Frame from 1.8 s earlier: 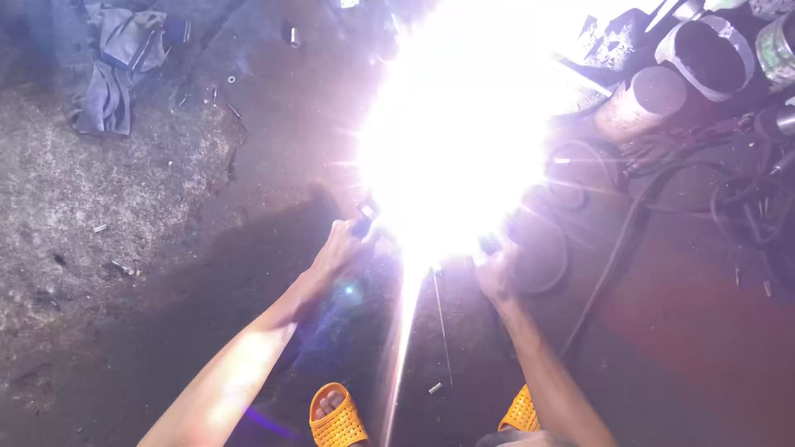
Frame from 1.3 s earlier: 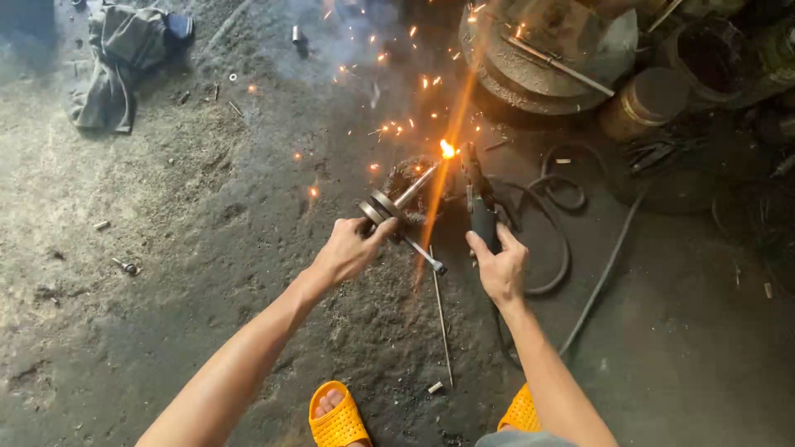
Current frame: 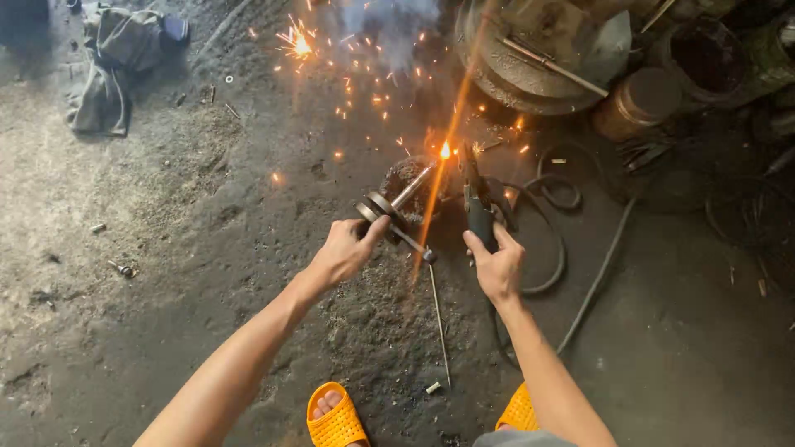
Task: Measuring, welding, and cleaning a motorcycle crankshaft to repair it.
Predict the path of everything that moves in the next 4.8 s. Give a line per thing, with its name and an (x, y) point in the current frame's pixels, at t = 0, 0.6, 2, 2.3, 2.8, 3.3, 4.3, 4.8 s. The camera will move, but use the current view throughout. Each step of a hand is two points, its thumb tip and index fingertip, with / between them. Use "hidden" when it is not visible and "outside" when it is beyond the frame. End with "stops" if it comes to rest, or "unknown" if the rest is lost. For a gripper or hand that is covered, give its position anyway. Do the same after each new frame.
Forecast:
metal motorcycle crankshaft: (386, 209) (390, 209) (388, 212) (377, 212) (385, 214) (384, 213) (378, 222) (378, 227)
blue-handled welding electrode holder: (477, 207) (473, 208) (471, 209) (479, 228) (594, 189) (534, 114) (561, 281) (680, 280)
left hand: (393, 216)/(376, 252) (372, 210)/(365, 253) (363, 202)/(369, 251) (367, 205)/(367, 257) (360, 204)/(366, 250) (363, 207)/(368, 252) (360, 212)/(362, 254) (358, 225)/(368, 247)
right hand: (467, 228)/(472, 234) (465, 232)/(470, 238) (463, 233)/(467, 237) (458, 237)/(476, 229) (591, 228)/(622, 212) (526, 149)/(560, 141) (556, 291)/(555, 290) (724, 280)/(739, 269)

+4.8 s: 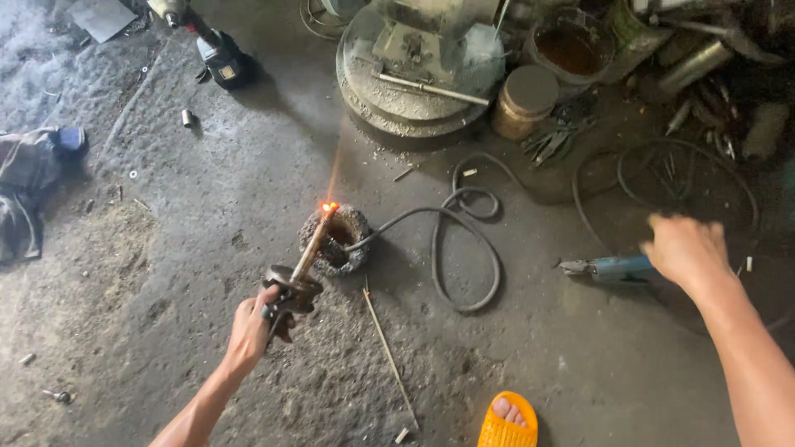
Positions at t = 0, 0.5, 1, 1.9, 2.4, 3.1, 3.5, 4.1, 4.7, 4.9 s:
metal motorcycle crankshaft: (296, 283) (218, 372) (269, 333) (300, 311) (299, 311) (296, 317) (295, 316) (295, 317) (284, 318) (263, 323)
metal chipping hammer: (432, 89) (431, 91) (448, 126) (287, 283) (288, 280) stops
left hand: (271, 288)/(292, 305) (183, 391)/(227, 383) (244, 341)/(280, 352) (285, 327)/(315, 326) (287, 328)/(312, 326) (272, 330)/(306, 335) (273, 328)/(305, 332) (270, 329)/(302, 333) (268, 326)/(294, 344) (267, 325)/(282, 350)
right hand: (640, 246)/(651, 231) (484, 114)/(482, 104) (508, 143)/(499, 148) (286, 280)/(284, 277) (282, 276)/(280, 274) (275, 278)/(270, 277) stops

